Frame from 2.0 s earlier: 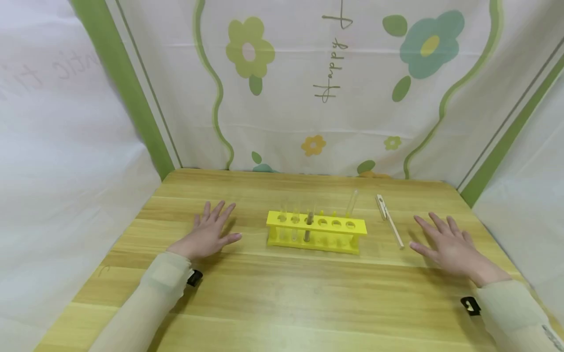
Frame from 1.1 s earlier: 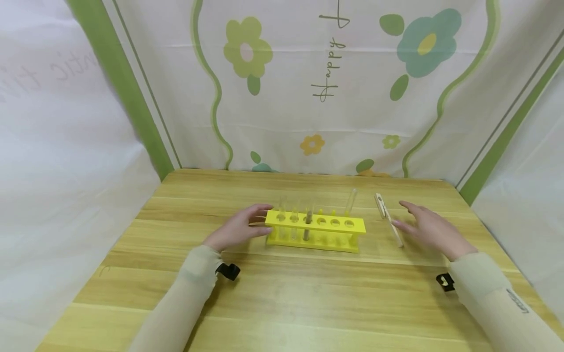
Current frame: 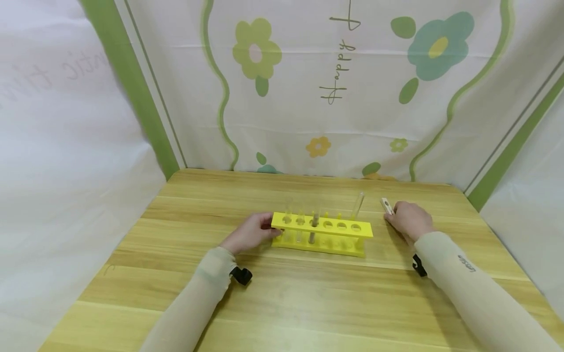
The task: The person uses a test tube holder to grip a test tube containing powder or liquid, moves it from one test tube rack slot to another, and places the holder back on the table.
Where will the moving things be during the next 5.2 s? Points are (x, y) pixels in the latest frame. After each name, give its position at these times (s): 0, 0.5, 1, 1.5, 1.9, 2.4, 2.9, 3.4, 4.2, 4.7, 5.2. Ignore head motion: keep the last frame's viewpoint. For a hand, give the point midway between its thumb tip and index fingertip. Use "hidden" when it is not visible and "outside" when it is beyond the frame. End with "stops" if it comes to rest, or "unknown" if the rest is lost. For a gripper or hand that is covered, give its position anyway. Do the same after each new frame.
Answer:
wooden test tube holder: (391, 212) (399, 214) (404, 198) (377, 201) (359, 210) (350, 205) (339, 203) (339, 205) (334, 215) (332, 219) (331, 220)
right hand: (393, 220) (404, 222) (408, 210) (385, 220) (372, 227) (364, 219) (354, 215) (352, 216) (348, 227) (347, 233) (345, 234)

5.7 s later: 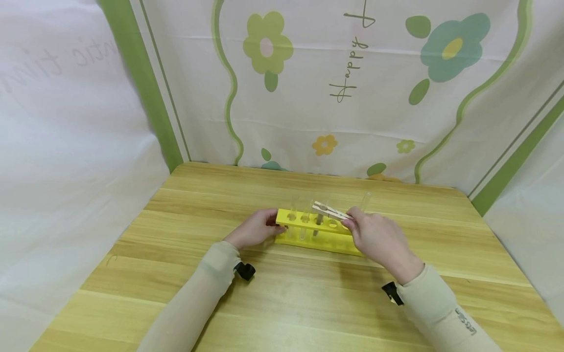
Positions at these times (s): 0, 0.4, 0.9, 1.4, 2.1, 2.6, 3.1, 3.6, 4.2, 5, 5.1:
wooden test tube holder: (339, 214) (343, 212) (348, 201) (358, 190) (361, 190) (359, 192) (358, 197) (355, 203) (353, 209) (351, 216) (351, 216)
glass test tube with dark powder: (320, 216) (321, 215) (326, 204) (335, 194) (338, 194) (338, 197) (337, 201) (335, 208) (334, 215) (332, 221) (332, 221)
right hand: (348, 225) (350, 220) (357, 210) (368, 199) (372, 198) (370, 201) (367, 206) (365, 214) (363, 220) (360, 225) (360, 225)

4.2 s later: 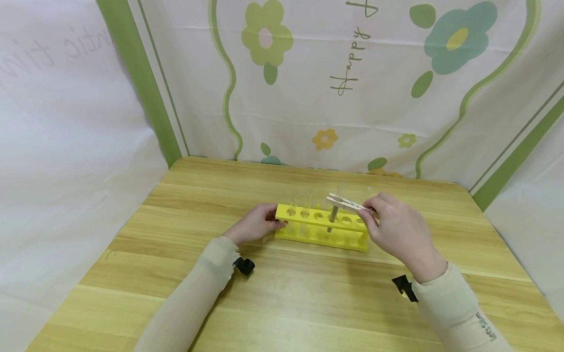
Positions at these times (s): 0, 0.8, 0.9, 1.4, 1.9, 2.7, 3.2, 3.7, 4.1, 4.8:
wooden test tube holder: (353, 205) (352, 212) (352, 212) (350, 214) (349, 215) (352, 217) (352, 216) (356, 205) (365, 194) (405, 180)
right hand: (363, 216) (360, 221) (360, 221) (359, 222) (358, 223) (361, 222) (362, 222) (368, 213) (377, 200) (417, 190)

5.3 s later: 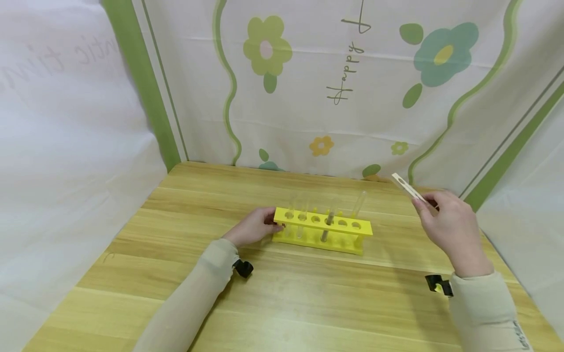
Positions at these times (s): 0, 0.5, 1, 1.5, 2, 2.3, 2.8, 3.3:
wooden test tube holder: (414, 193) (425, 209) (425, 219) (417, 223) stops
right hand: (420, 203) (429, 217) (432, 226) (427, 236) (420, 235) stops

